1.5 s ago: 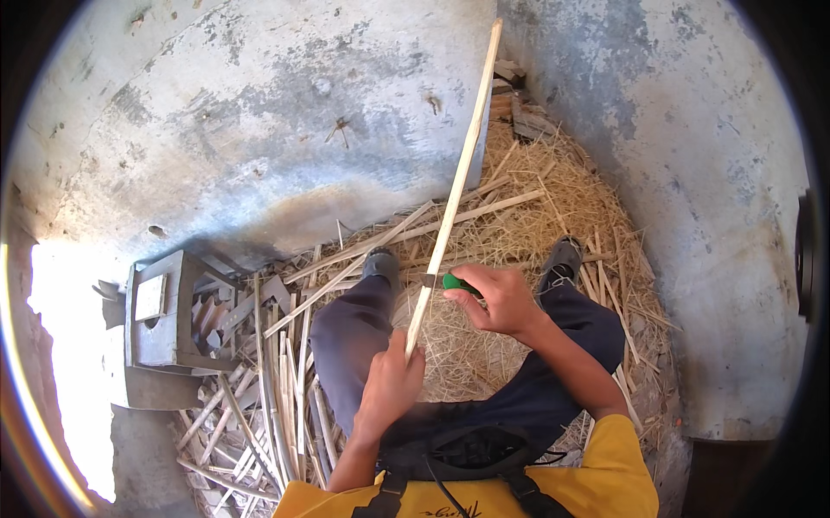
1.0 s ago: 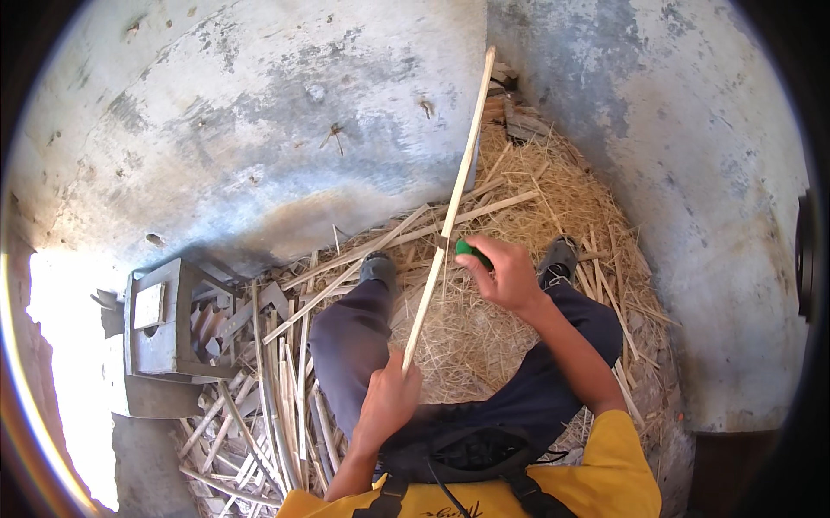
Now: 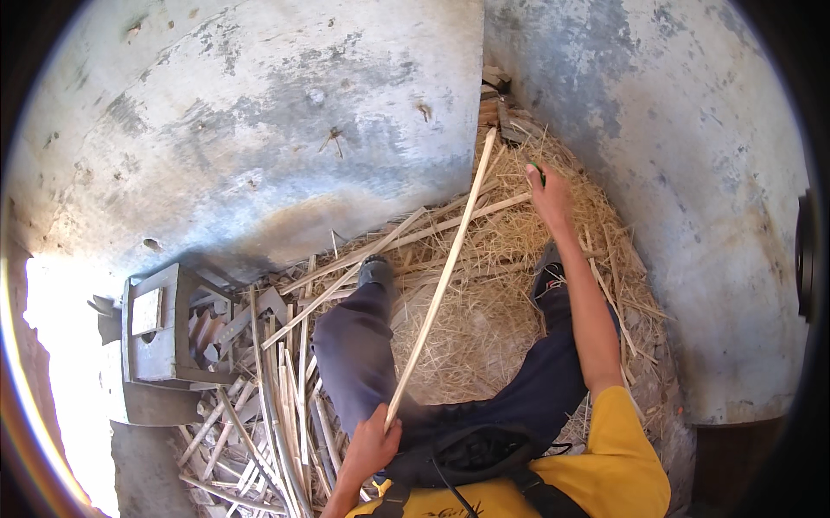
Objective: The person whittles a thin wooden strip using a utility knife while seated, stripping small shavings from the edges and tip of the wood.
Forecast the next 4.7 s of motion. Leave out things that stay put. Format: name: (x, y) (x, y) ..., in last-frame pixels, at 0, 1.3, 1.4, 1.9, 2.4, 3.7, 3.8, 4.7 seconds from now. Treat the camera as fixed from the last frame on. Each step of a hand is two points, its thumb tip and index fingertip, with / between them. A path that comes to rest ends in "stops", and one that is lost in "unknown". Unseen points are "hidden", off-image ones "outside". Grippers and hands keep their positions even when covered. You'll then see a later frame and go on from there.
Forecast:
long pale wooden strip: (444, 282) (451, 212) (444, 209) (439, 197) (435, 199) (425, 258) (423, 259) (418, 218)
green utility knife: (537, 171) (485, 243) (459, 279) (433, 314) (433, 311) (469, 212) (467, 212) (431, 317)
left hand: (396, 418)/(387, 418) (421, 345)/(400, 354) (417, 342)/(398, 354) (414, 337)/(399, 350) (414, 340)/(398, 355) (401, 394)/(385, 403) (399, 393)/(384, 403) (403, 353)/(384, 359)
right hand: (519, 173)/(522, 181) (472, 250)/(473, 233) (451, 291)/(455, 270) (428, 327)/(430, 307) (428, 323)/(434, 306) (460, 218)/(469, 210) (458, 216)/(465, 210) (423, 329)/(429, 313)

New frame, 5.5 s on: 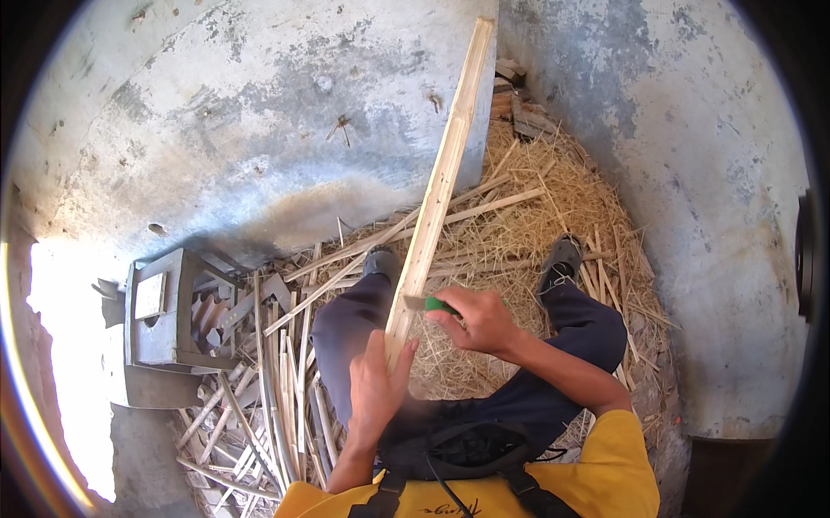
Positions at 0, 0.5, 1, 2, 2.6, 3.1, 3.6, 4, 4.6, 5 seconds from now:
long pale wooden strip: (437, 201) (432, 214) (436, 242) (443, 240) (471, 240) (483, 214) (467, 192) (460, 191) (457, 194) (454, 213)
green utility knife: (436, 304) (438, 295) (466, 248) (513, 218) (527, 224) (538, 225) (454, 287) (443, 297) (450, 284) (462, 264)
left hand: (414, 343)/(392, 352) (411, 357)/(388, 366) (407, 383)/(385, 391) (393, 390)/(372, 394) (391, 383)/(364, 350) (424, 346)/(408, 323) (420, 329)/(413, 313) (417, 325)/(411, 311) (414, 330)/(408, 319) (411, 346)/(405, 336)
right hand: (430, 315)/(436, 297) (435, 304)/(438, 288) (459, 253)/(463, 243) (500, 197)/(487, 205) (507, 209)/(501, 211) (515, 211)/(508, 203) (447, 300)/(459, 281) (438, 311)/(449, 293) (445, 296)/(454, 280) (456, 275)/(466, 259)

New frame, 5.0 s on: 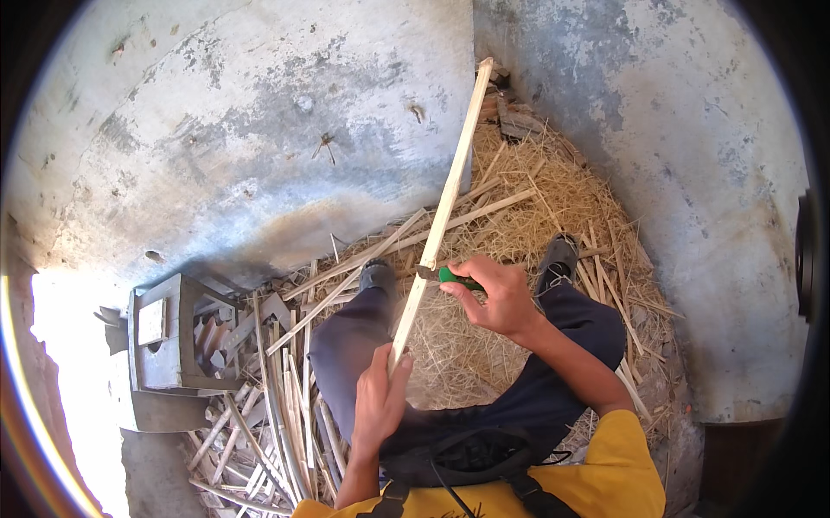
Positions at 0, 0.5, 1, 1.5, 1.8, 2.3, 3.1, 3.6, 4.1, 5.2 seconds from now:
long pale wooden strip: (441, 224) (435, 256) (423, 264) (399, 241) (427, 226) (442, 234) (435, 240) (438, 247) (457, 285) (432, 267)
green utility knife: (451, 276) (465, 246) (451, 253) (500, 210) (463, 253) (472, 240) (477, 245) (457, 258) (540, 177) (462, 262)
left hand: (406, 360)/(400, 350) (398, 389)/(391, 376) (388, 393)/(386, 385) (357, 393)/(375, 396) (378, 381)/(389, 387) (394, 387)/(387, 384) (375, 394)/(394, 409) (380, 396)/(397, 411) (387, 423)/(391, 430) (393, 403)/(378, 405)
right hand: (446, 287)/(455, 271) (458, 252)/(466, 241) (444, 258)/(454, 249) (491, 212)/(494, 214) (451, 262)/(459, 243) (461, 251)/(471, 236) (465, 254)/(473, 239) (448, 271)/(458, 255) (531, 174)/(530, 179) (453, 266)/(461, 253)

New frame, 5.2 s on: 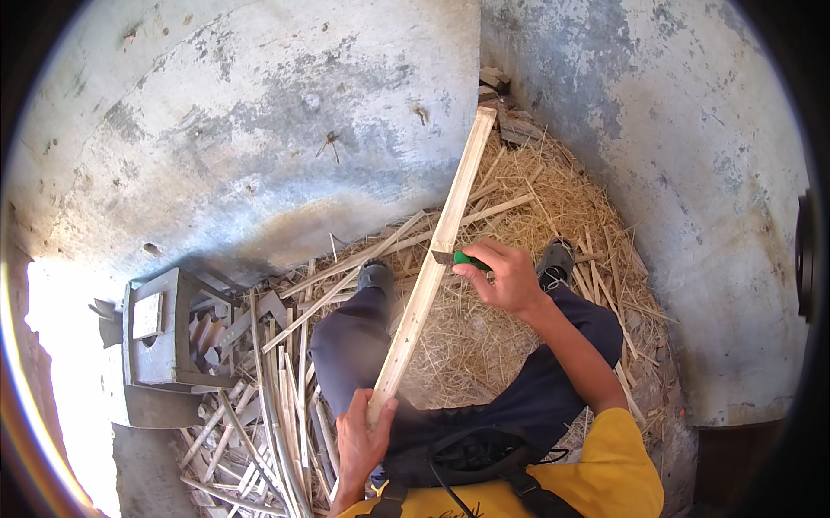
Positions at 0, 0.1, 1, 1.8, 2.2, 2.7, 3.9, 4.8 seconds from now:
long pale wooden strip: (434, 265) (438, 270) (433, 257) (436, 282) (402, 259) (469, 252) (457, 216) (446, 235)
green utility knife: (464, 260) (481, 228) (462, 268) (507, 203) (505, 223) (513, 237) (464, 283) (458, 280)
left hand: (394, 400)/(379, 402) (394, 406)/(379, 407) (391, 402)/(378, 403) (388, 420)/(375, 419) (372, 406)/(357, 407) (414, 382)/(376, 356) (426, 323)/(411, 338) (418, 341)/(411, 349)
right hand: (456, 264)/(463, 253) (477, 232)/(483, 228) (452, 278)/(461, 264) (495, 204)/(497, 208) (487, 209)/(478, 204) (481, 229)/(477, 225) (454, 298)/(467, 281) (462, 272)/(471, 256)

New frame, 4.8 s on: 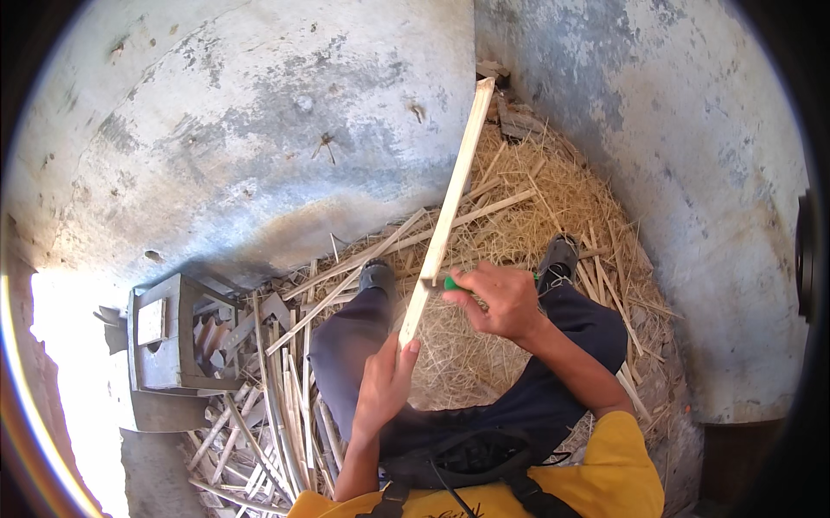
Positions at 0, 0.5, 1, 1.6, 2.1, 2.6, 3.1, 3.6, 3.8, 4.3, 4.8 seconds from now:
long pale wooden strip: (441, 237) (428, 260) (431, 249) (438, 310) (422, 265) (428, 243) (424, 252) (417, 261) (414, 263) (403, 292) (418, 263)
green utility knife: (454, 284) (500, 237) (445, 292) (566, 169) (459, 272) (440, 302) (442, 293) (442, 283) (439, 283) (535, 176) (441, 296)
left hand: (414, 346)/(409, 354) (412, 356)/(391, 367) (416, 347)/(392, 359) (411, 399)/(390, 407) (405, 354)/(390, 368) (402, 342)/(400, 359) (400, 352)/(393, 372) (397, 362)/(391, 379) (394, 364)/(388, 381) (388, 392)/(380, 405) (399, 364)/(385, 377)
right hand: (457, 276)/(466, 258) (488, 239)/(496, 233) (439, 305)/(449, 289) (551, 162)/(552, 166) (450, 281)/(458, 267) (430, 314)/(440, 296) (433, 304)/(440, 288) (433, 295)/(441, 278) (429, 297)/(436, 280) (517, 177)/(516, 176) (434, 309)/(442, 292)

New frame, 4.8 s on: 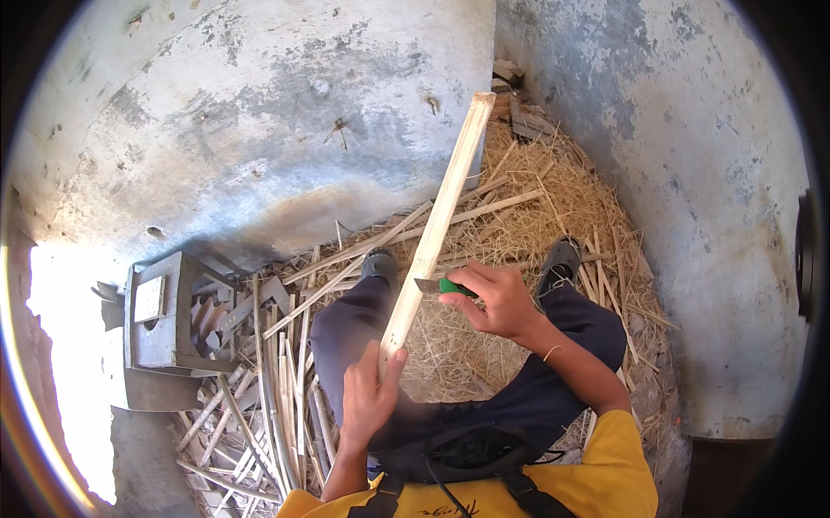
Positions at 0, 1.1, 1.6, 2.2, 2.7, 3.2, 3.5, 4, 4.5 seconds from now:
long pale wooden strip: (428, 253) (404, 265) (403, 273) (424, 267) (374, 296) (423, 260) (437, 254) (434, 278) (421, 281)
green utility knife: (450, 286) (436, 284) (460, 275) (447, 289) (582, 186) (470, 270) (453, 292) (488, 241) (472, 241)
left hand: (402, 352)/(387, 365) (387, 370)/(372, 383) (385, 376)/(368, 390) (403, 370)/(382, 381) (364, 394)/(350, 401) (389, 370)/(387, 389) (403, 363)/(396, 377) (401, 383)/(390, 394) (394, 389)/(380, 399)
right hand: (442, 299)/(451, 282) (446, 271)/(454, 258) (450, 281)/(454, 268) (440, 300)/(449, 283) (550, 188)/(555, 192) (454, 281)/(461, 269) (443, 305)/(454, 286) (475, 247)/(484, 238) (462, 248)/(472, 240)

